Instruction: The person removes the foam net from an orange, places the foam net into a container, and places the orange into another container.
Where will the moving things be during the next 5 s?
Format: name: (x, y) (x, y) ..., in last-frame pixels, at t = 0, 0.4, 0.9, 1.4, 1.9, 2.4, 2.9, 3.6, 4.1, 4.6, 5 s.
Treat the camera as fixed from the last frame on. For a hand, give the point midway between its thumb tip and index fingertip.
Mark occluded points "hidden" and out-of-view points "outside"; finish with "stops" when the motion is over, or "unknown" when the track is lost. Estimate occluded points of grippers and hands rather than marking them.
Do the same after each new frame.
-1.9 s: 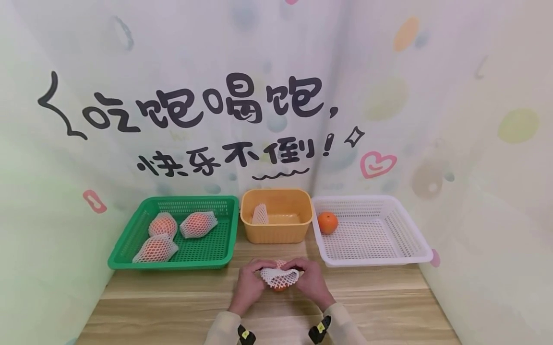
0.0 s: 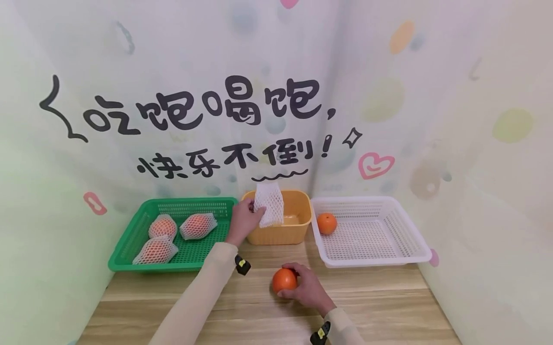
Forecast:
orange: (284, 281) (285, 281) (284, 281) (285, 281) (288, 278) (301, 258) (320, 236) (341, 216) (346, 211) (348, 214) (345, 219)
white foam net: (269, 204) (269, 203) (270, 211) (279, 216) stops
left hand: (262, 206) (264, 204) (264, 208) (265, 206) (273, 216) (279, 229) (300, 246) (329, 263) stops
right hand: (280, 279) (279, 279) (279, 279) (280, 279) (283, 274) (296, 255) (317, 232) (338, 212) (345, 205) (346, 209) (343, 216)

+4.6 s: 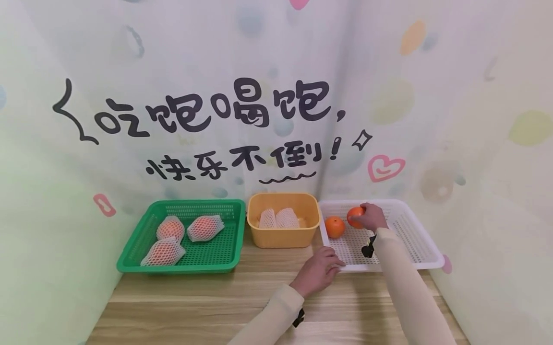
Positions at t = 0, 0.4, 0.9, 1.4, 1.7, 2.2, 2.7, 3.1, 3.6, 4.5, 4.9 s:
left hand: (341, 267) (341, 266) (340, 267) (341, 266) (340, 267) (341, 266) (341, 267) (327, 256) (300, 240) (240, 209) (222, 213)
right hand: (354, 212) (351, 220) (352, 219) (353, 218) (354, 216) (353, 213) (348, 225) (337, 242) (331, 264) stops

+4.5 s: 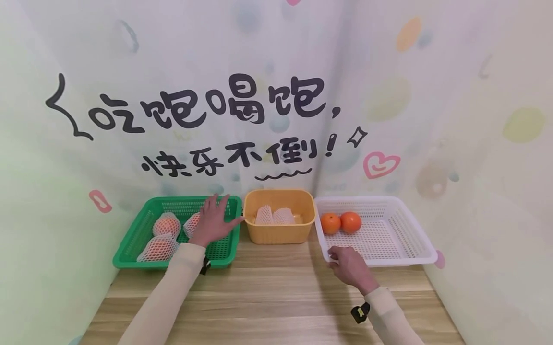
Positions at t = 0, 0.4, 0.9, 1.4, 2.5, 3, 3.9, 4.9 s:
orange: (198, 225) (198, 225) (205, 223) (203, 224) (209, 219) (218, 220) (245, 235) (277, 276)
white foam net: (195, 225) (195, 225) (208, 221) (206, 224) (211, 219) (219, 220) (245, 233) (277, 274)
left hand: (236, 206) (218, 210) (210, 220) (205, 223) (211, 218) (218, 218) (245, 233) (278, 274)
right hand: (326, 261) (326, 261) (326, 261) (327, 261) (326, 261) (326, 261) (321, 251) (278, 268)

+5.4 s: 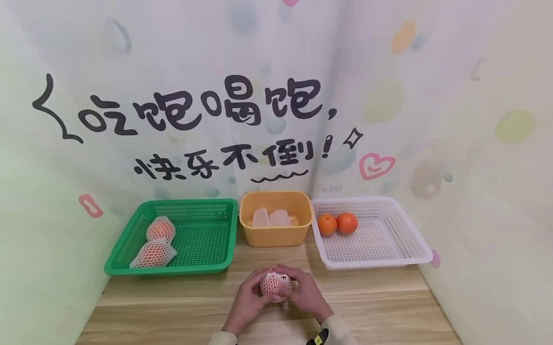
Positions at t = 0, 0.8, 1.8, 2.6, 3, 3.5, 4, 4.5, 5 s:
white foam net: (276, 285) (275, 287) (276, 289) (276, 290) (278, 289) (278, 288) (274, 283) (270, 274) (269, 244)
left hand: (276, 280) (275, 282) (275, 284) (276, 287) (275, 282) (274, 283) (269, 279) (266, 270) (262, 244)

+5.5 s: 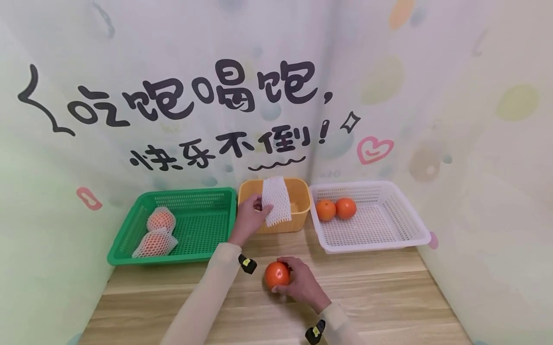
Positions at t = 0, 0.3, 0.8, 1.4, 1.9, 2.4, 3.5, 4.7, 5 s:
orange: (277, 275) (277, 276) (278, 277) (277, 277) (280, 276) (296, 257) (345, 209) (368, 199) (366, 203)
white foam net: (276, 201) (283, 193) (288, 194) (288, 201) stops
left hand: (269, 203) (277, 195) (285, 196) (282, 194) (282, 199) (283, 205) (329, 246) stops
right hand: (274, 274) (274, 274) (275, 274) (274, 274) (277, 273) (295, 256) (342, 206) (366, 196) (363, 202)

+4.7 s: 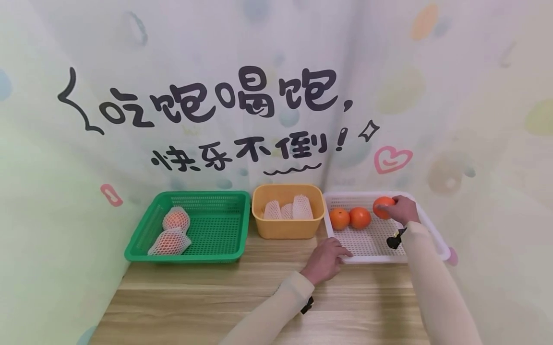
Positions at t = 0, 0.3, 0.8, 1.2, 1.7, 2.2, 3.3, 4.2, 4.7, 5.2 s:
left hand: (346, 257) (346, 258) (345, 258) (345, 258) (345, 259) (346, 259) (336, 250) (275, 222) (222, 209) (182, 219)
right hand: (382, 206) (378, 212) (378, 213) (378, 211) (379, 202) (376, 199) (352, 228) (336, 259) stops

